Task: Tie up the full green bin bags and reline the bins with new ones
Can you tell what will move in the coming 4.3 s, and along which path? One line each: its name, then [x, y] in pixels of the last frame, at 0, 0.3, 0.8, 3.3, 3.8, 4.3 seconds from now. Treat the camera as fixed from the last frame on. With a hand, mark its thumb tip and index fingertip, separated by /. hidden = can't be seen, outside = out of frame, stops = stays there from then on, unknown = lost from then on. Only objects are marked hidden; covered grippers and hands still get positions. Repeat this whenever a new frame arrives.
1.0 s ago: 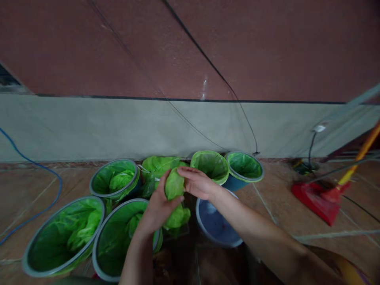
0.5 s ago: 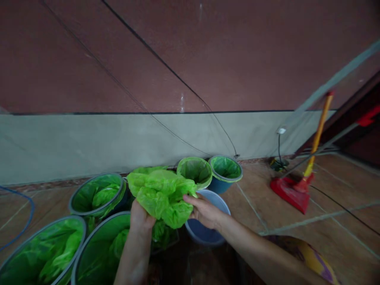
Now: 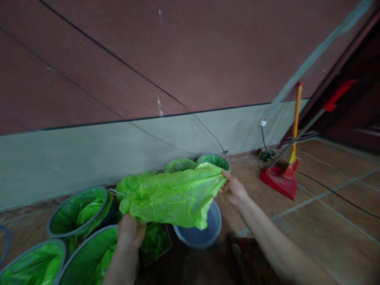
green plastic bin bag: [173, 196] [194, 197] [199, 199] [209, 205] [204, 205] [197, 222]
left hand: [143, 200]/[143, 195] [151, 217]/[149, 206] [157, 202]/[158, 197] [155, 201]/[151, 200] [150, 208]/[152, 205] [173, 207]/[154, 194]
right hand: [221, 172]/[219, 174] [247, 171]/[246, 172] unknown

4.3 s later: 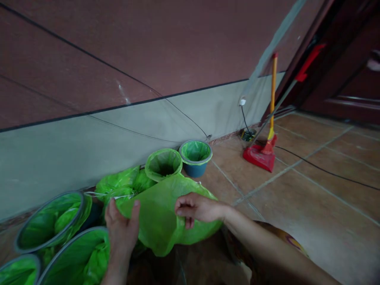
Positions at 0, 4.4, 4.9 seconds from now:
green plastic bin bag: [166, 214] [146, 195] [144, 199]
right hand: [174, 214]/[179, 215] [190, 170]/[189, 172] [164, 209]/[161, 179]

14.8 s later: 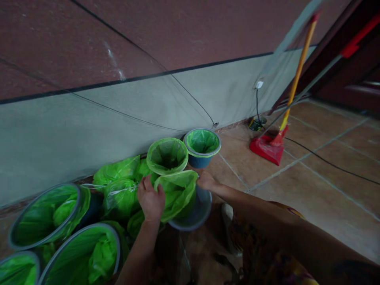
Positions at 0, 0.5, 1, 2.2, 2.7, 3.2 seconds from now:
green plastic bin bag: [175, 195] [178, 194] [179, 189] [185, 196] [187, 192] [188, 202]
left hand: [159, 185]/[152, 176] [179, 215]/[182, 214] [178, 202]/[183, 200] [171, 220]/[173, 223] [179, 214]/[182, 216] [171, 221]/[173, 220]

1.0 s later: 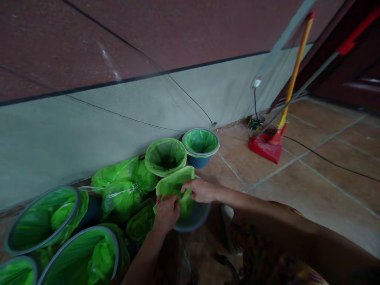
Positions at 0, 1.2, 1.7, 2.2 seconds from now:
green plastic bin bag: [177, 190] [183, 196] [185, 193] [187, 202]
left hand: [176, 203]/[181, 201] [170, 221]/[172, 224] [177, 215]/[180, 217] [169, 222]/[171, 222]

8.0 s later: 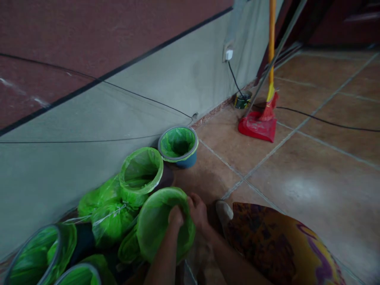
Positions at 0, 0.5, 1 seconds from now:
right hand: [190, 198]/[189, 194] [183, 183]/[181, 190] [180, 197]/[178, 194]

